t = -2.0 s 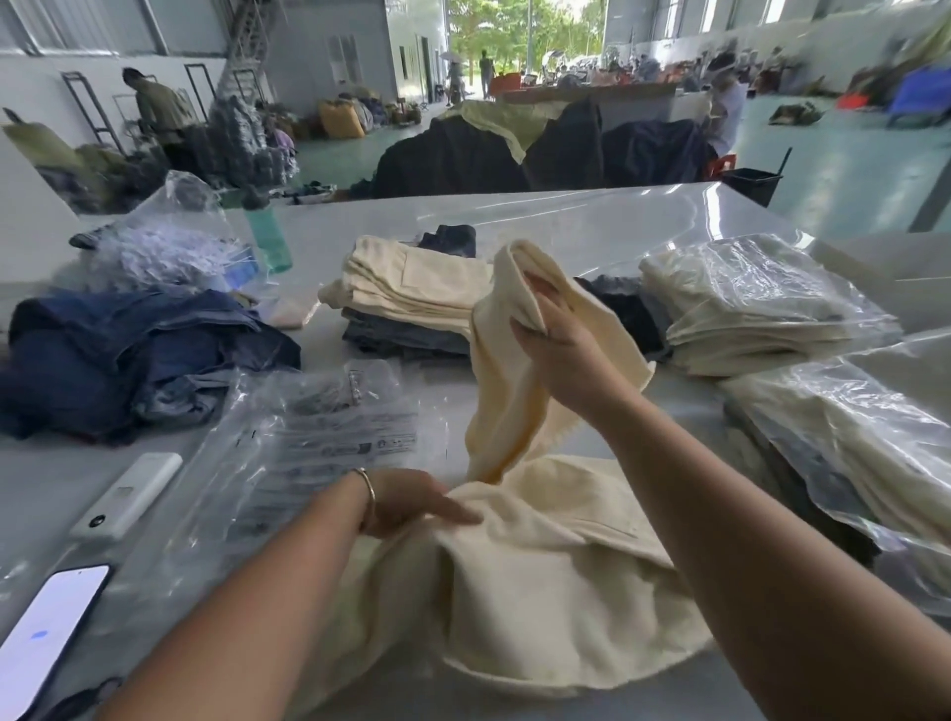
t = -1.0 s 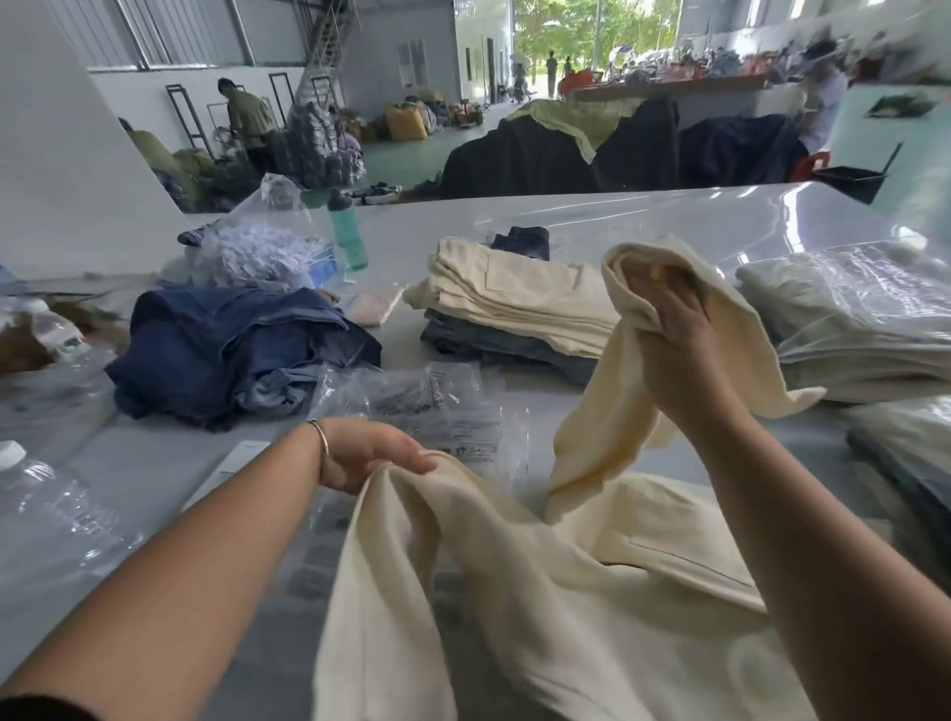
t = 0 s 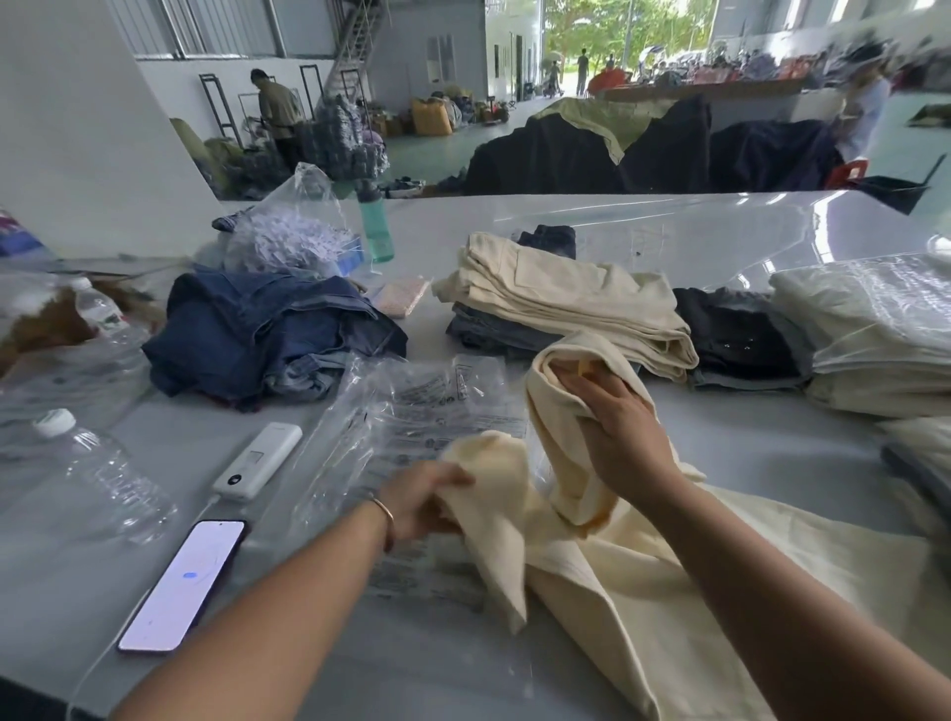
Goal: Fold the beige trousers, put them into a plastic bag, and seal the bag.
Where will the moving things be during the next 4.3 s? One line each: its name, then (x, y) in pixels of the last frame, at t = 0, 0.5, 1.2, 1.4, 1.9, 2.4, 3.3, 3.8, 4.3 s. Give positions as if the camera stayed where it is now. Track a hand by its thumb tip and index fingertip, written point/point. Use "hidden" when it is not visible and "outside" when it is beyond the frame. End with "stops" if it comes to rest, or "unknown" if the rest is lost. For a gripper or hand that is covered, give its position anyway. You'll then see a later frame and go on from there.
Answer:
beige trousers: (639, 572) (595, 570) (531, 548) (529, 544) (514, 530) (468, 523) (459, 535) (556, 541) (551, 545)
left hand: (475, 492)/(484, 484) (328, 492)/(321, 491) (338, 551)/(328, 550) (341, 553)/(328, 563) (302, 510)/(311, 522) (300, 532)/(315, 525) (292, 559)/(296, 563) (319, 492)/(318, 501) (534, 637)/(534, 583)
right hand: (581, 409)/(553, 366) (599, 254)/(585, 208) (394, 655)/(392, 591) (332, 593)/(355, 514) (396, 499)/(406, 490) (459, 379)/(450, 374) (437, 360)/(422, 363) (339, 578)/(326, 545) (777, 635)/(777, 570)

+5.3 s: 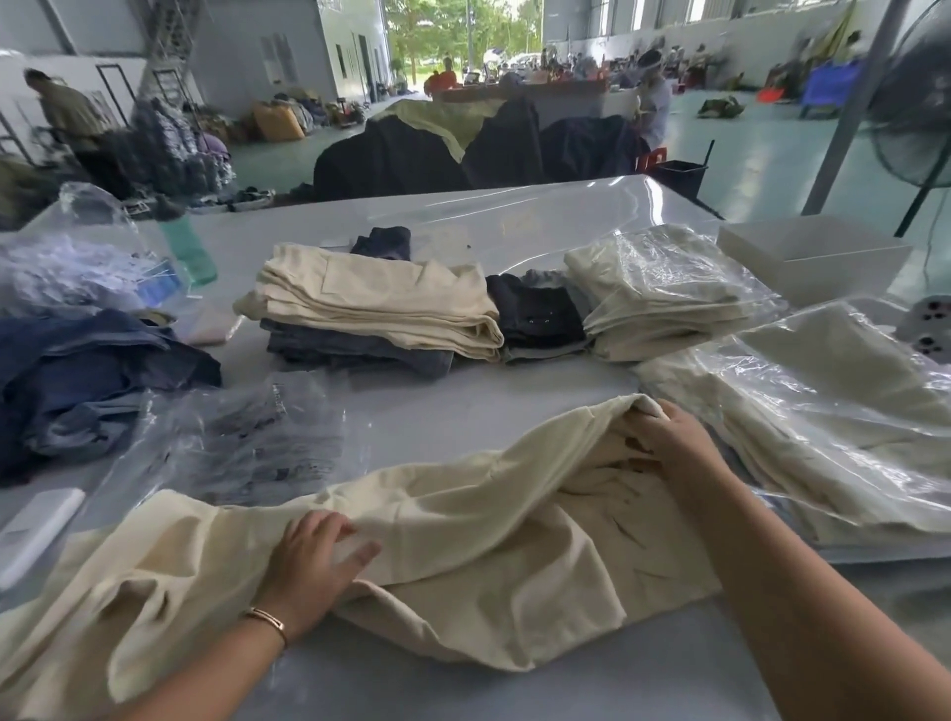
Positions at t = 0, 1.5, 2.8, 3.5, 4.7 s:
beige trousers: (409, 543) (498, 562) (552, 604) (482, 571) (444, 539)
left hand: (392, 555)/(354, 535) (558, 434)/(547, 472) (671, 395)/(645, 428) (645, 429)/(649, 474) (521, 520)/(522, 486)
right hand: (621, 415)/(622, 420) (677, 573)/(688, 563) (666, 449)/(648, 463) (649, 468)/(646, 486) (782, 439)/(794, 441)

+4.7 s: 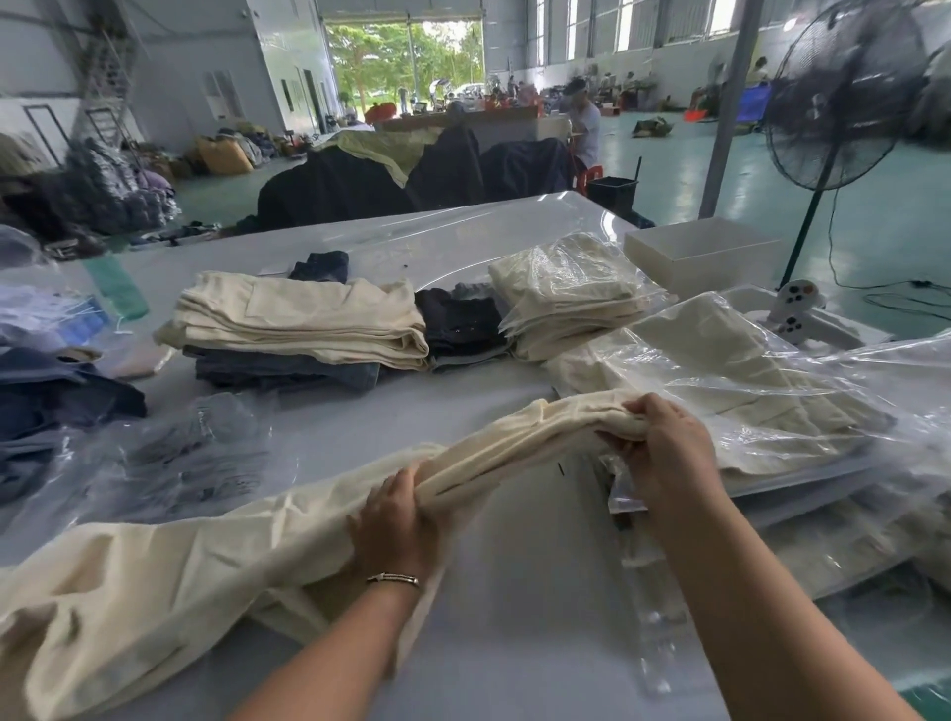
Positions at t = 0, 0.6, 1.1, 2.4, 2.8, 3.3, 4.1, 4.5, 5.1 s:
beige trousers: (334, 528) (340, 560) (304, 514) (308, 557) (319, 556) (344, 547) (242, 517) (229, 494) (269, 480)
left hand: (420, 508)/(422, 477) (336, 566)/(337, 521) (223, 487)/(223, 482) (206, 624)/(243, 582) outside/(252, 633) (219, 705)/(260, 651) (142, 548)/(145, 549) (151, 511)/(122, 534) (145, 533)/(133, 540)
right hand: (623, 407)/(627, 406) (645, 400)/(621, 382) (572, 425)/(579, 407) (586, 513)/(589, 507) (487, 515)/(491, 467) (466, 501)/(476, 461) (209, 569)/(212, 551) (239, 475)/(260, 470) (278, 464)/(279, 452)

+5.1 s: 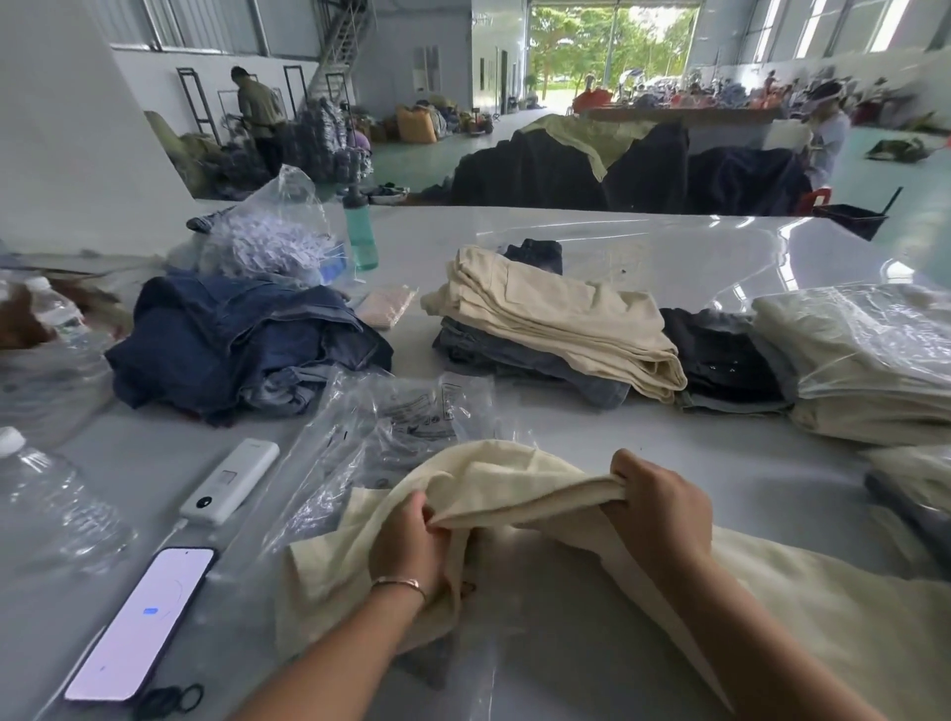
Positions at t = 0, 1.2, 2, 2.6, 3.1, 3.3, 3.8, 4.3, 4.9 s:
beige trousers: (587, 513) (537, 579) (419, 554) (388, 530) (372, 540) (367, 540) (411, 544) (425, 566) (473, 595)
left hand: (442, 516)/(434, 520) (234, 455)/(260, 425) (186, 474)/(206, 478) (194, 448)/(202, 448) (159, 417)/(180, 413) (149, 392)/(169, 418) (121, 390)/(126, 395) (78, 434)/(116, 422) (105, 443)/(134, 425)
right hand: (602, 499)/(622, 492) (391, 589)/(431, 554) (215, 564)/(215, 506) (263, 420)/(253, 437) (154, 421)/(159, 397) (161, 443)/(152, 419) (273, 541)/(290, 516) (353, 557)/(392, 513) (467, 539)/(494, 502)

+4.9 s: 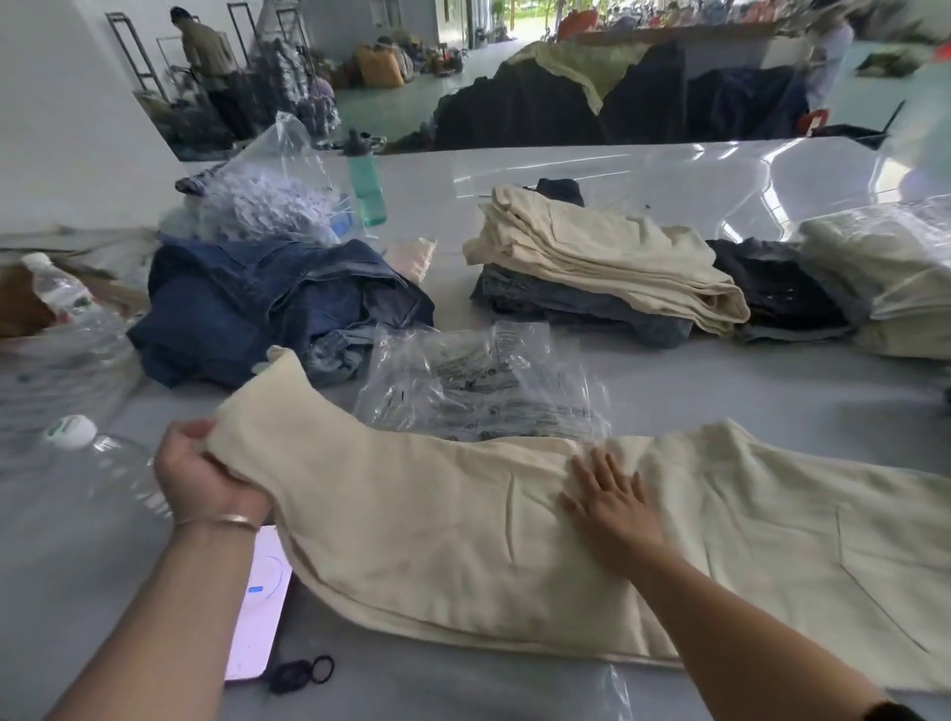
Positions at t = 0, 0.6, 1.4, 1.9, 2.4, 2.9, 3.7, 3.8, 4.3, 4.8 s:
beige trousers: (609, 543) (748, 545) (757, 551) (738, 553) (738, 550) (774, 563) (788, 556) (754, 551) (604, 553) (639, 541)
left hand: (215, 421)/(235, 400) (712, 611)/(683, 579) (516, 536)/(467, 541) (471, 533)/(465, 533) (564, 540)/(555, 487) (744, 606)/(783, 618) (554, 582)/(534, 549) (509, 587)/(482, 551) (450, 502)/(458, 536) (533, 527)/(523, 516)
right hand: (563, 488)/(580, 450) (649, 502)/(631, 498) (728, 506)/(732, 499) (708, 521)/(708, 464) (771, 597)/(760, 539) outside outside (941, 429)/(944, 428) (557, 563)/(568, 524) (759, 544)/(766, 542)

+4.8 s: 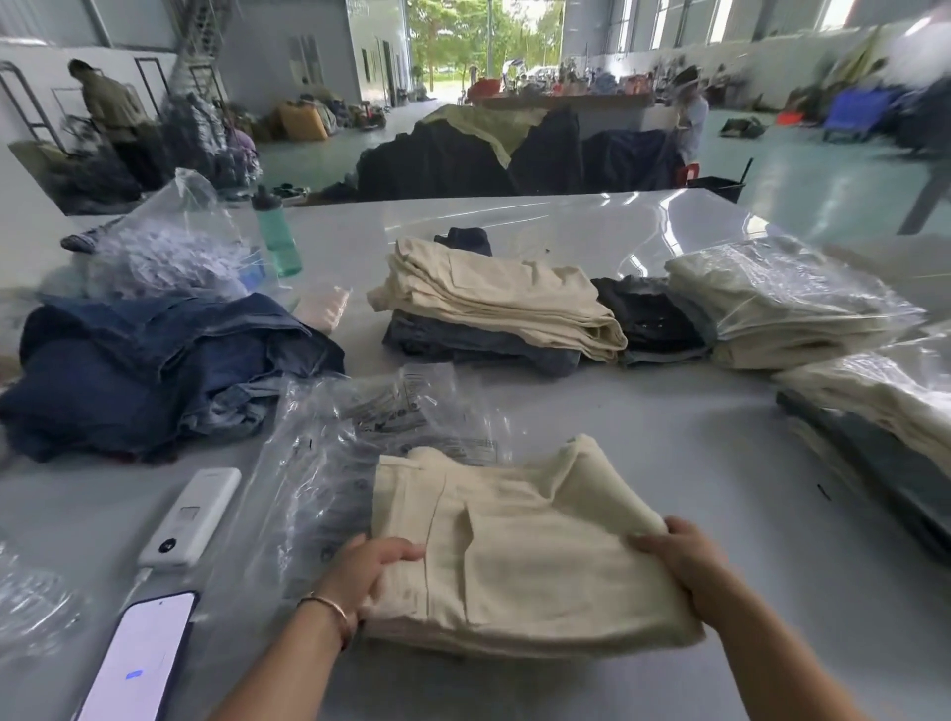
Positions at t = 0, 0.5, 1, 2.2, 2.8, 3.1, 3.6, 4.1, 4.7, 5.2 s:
beige trousers: (528, 557) (700, 581) (683, 568) (698, 560) (710, 543) (758, 526) (795, 551) (763, 552) (761, 546) (778, 543)
clear printed plastic bag: (364, 468) (364, 468) (364, 468) (364, 468) (386, 502) (384, 496) (419, 500) (419, 500) (428, 497) (436, 516)
left hand: (427, 557)/(422, 548) (621, 656)/(593, 661) (641, 538)/(566, 493) outside (423, 595)/(415, 599) (464, 552)/(477, 549) (592, 636)/(586, 587) (541, 574)/(550, 537) (561, 595)/(570, 601) (590, 626)/(596, 617)
right hand: (629, 544)/(636, 541) (827, 530)/(868, 538) (779, 538)/(822, 499) (665, 556)/(681, 508) (683, 535)/(710, 520) (750, 513)/(771, 510) (783, 540)/(806, 530) (739, 538)/(762, 509) (740, 537)/(762, 511) (771, 531)/(782, 517)

